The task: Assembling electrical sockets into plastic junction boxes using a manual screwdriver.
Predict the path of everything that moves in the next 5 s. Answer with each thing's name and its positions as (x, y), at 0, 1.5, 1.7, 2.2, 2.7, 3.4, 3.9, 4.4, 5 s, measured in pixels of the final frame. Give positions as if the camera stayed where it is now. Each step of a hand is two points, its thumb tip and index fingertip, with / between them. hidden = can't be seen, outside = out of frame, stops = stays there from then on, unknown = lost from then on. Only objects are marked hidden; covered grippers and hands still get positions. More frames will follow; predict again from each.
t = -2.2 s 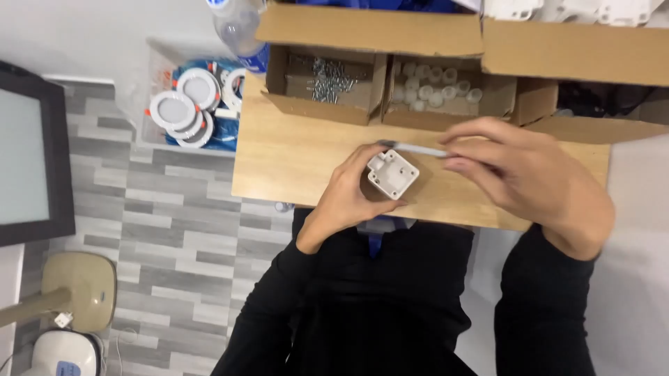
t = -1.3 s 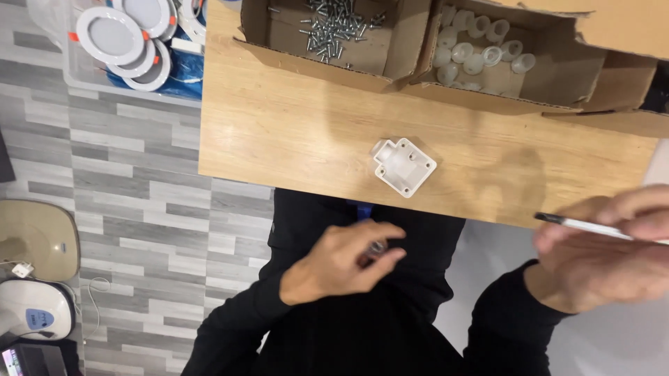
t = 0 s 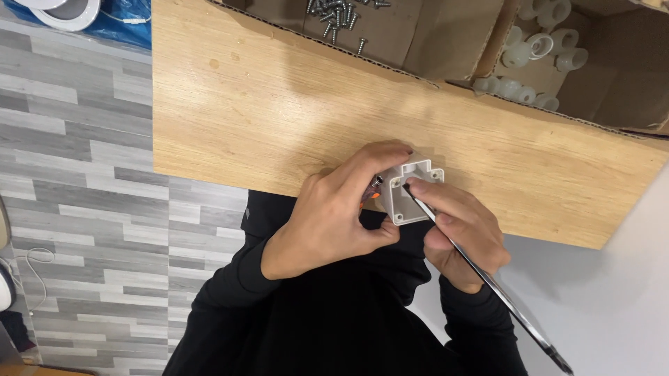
metal screwdriver shaft: (482, 275) (476, 273) (478, 273) (474, 267) (436, 263) (433, 258) (437, 261) stops
left hand: (390, 214)/(405, 154) (388, 215)/(403, 161) (388, 215)/(403, 161) (389, 214)/(403, 160) (395, 208)/(402, 160) (395, 207)/(405, 156) (403, 207)/(405, 158) (410, 206)/(404, 157) (410, 212)/(406, 159)
right hand: (437, 241)/(444, 220) (429, 231)/(434, 212) (430, 233)/(435, 212) (431, 235)/(441, 218) (414, 226)/(418, 223) stops

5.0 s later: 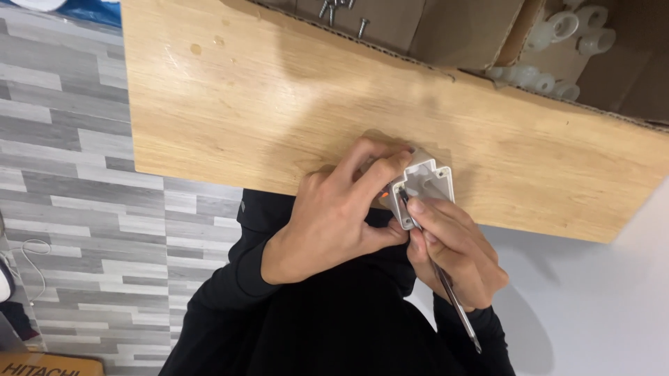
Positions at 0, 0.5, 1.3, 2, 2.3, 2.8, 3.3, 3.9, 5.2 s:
left hand: (412, 213)/(408, 156) (414, 215)/(409, 157) (407, 216)/(409, 160) (413, 218)/(407, 162) (415, 219)/(406, 163) (421, 199)/(396, 168) (427, 202)/(410, 157) (431, 221)/(408, 157) (430, 219)/(408, 157)
right hand: (416, 223)/(423, 230) (415, 223)/(422, 230) (414, 226)/(422, 238) (413, 230)/(418, 244) (410, 226)/(415, 237) (421, 238)/(430, 244) (416, 236)/(421, 245) (413, 229)/(417, 237) (417, 234)/(422, 246)

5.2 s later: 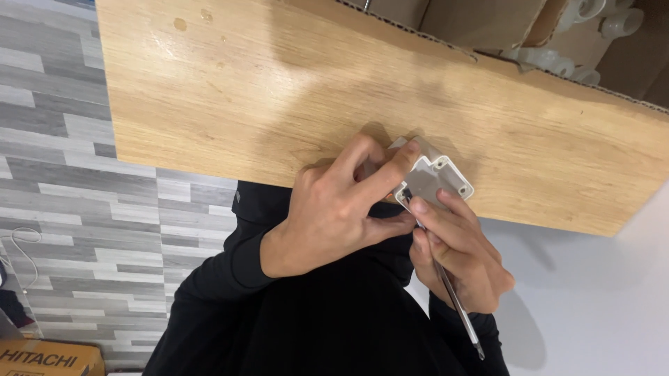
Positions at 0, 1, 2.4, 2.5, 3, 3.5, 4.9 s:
metal screwdriver shaft: (443, 275) (449, 278) (457, 276) (454, 271) (456, 277) (480, 272) (468, 253)
left hand: (436, 215)/(415, 148) (429, 212)/(417, 146) (423, 208)/(417, 145) (421, 205)/(417, 146) (425, 205)/(417, 146) (421, 205)/(411, 149) (434, 209)/(418, 148)
right hand: (422, 231)/(427, 243) (419, 227)/(425, 238) (416, 233)/(435, 247) (415, 230)/(433, 244) (417, 228)/(432, 247) (453, 251)/(473, 247) (442, 215)/(456, 220)

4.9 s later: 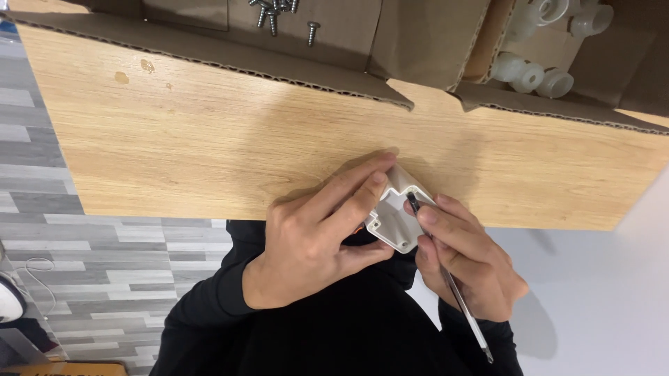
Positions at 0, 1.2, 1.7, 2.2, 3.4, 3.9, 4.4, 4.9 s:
white plastic junction box: (398, 213) (403, 216) (406, 217) (411, 217) (414, 215) (413, 216) stops
metal screwdriver shaft: (450, 278) (458, 286) (460, 290) (460, 288) (520, 290) (558, 315) (550, 318) (579, 237)
left hand: (405, 240)/(383, 177) (415, 224)/(387, 176) (419, 233)/(392, 181) (424, 239)/(403, 177) (422, 232)/(392, 181) (423, 229)/(393, 183) (421, 233)/(393, 181) (413, 230)/(390, 185)
right hand: (420, 237)/(435, 243) (423, 236)/(439, 249) (420, 236)/(447, 261) (418, 237)/(449, 254) (475, 265)/(494, 257) (494, 284)/(488, 267) (485, 279)/(483, 269) (544, 201)/(529, 192)

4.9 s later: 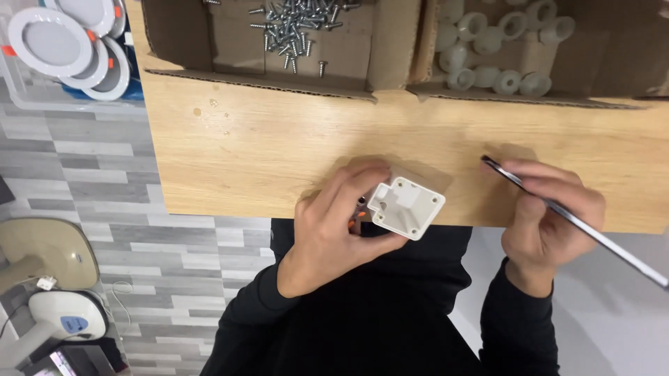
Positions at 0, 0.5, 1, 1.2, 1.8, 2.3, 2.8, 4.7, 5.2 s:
white plastic junction box: (407, 207) (434, 337) (424, 347) (395, 270) (397, 261) (384, 277) (418, 281) hidden hidden
metal screwdriver shaft: (575, 220) (614, 220) (607, 219) (610, 230) (608, 242) (605, 248) (569, 241) (632, 275) (432, 312)
orange screwdriver handle: (360, 213) (354, 334) (346, 312) (360, 304) (370, 298) (364, 307) (370, 270) (328, 283) (328, 298)
left hand: (413, 219)/(384, 176) (415, 354)/(423, 348) outside/(413, 291) (340, 284)/(434, 227) (353, 280)/(422, 234) (347, 301)/(404, 253) (412, 318)/(393, 233) (326, 301)/(342, 277) (333, 314)/(350, 297)
right hand: (534, 188)/(524, 183) (547, 195)/(543, 184) (553, 200)/(534, 189) (554, 211)/(533, 196) (551, 228)/(528, 205) (550, 226)/(528, 206) (554, 225)/(507, 206) outside/(631, 191) (445, 300)/(398, 287)

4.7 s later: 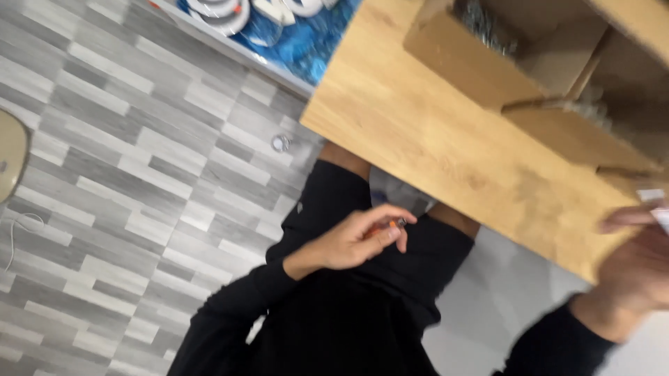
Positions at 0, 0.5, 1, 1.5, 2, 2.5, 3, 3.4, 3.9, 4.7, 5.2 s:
metal screwdriver shaft: (659, 214) (502, 240) (517, 242) (504, 233) (466, 169) (430, 124) (444, 145) (439, 135) stops
orange screwdriver handle: (385, 229) (394, 232) (402, 240) (404, 243) (398, 186) (393, 125) (377, 110) stops
white and blue socket: hidden hidden hidden hidden hidden hidden outside outside outside (507, 211) (506, 207)
left hand: (397, 232)/(415, 218) (412, 236)/(430, 227) (423, 247)/(438, 237) (424, 247)/(436, 258) (412, 168)/(418, 158) (399, 121)/(401, 110) outside outside outside (506, 208)/(527, 203) (518, 204)/(514, 193)
right hand: outside/(646, 189) (511, 239)/(455, 239) (501, 235)/(453, 243) (461, 220)/(433, 208) (483, 213)/(458, 180) (473, 161)/(486, 163) (480, 167)/(487, 166) (493, 158)/(511, 138) (495, 154)/(512, 143) (486, 217)/(522, 198) (483, 211)/(525, 191)

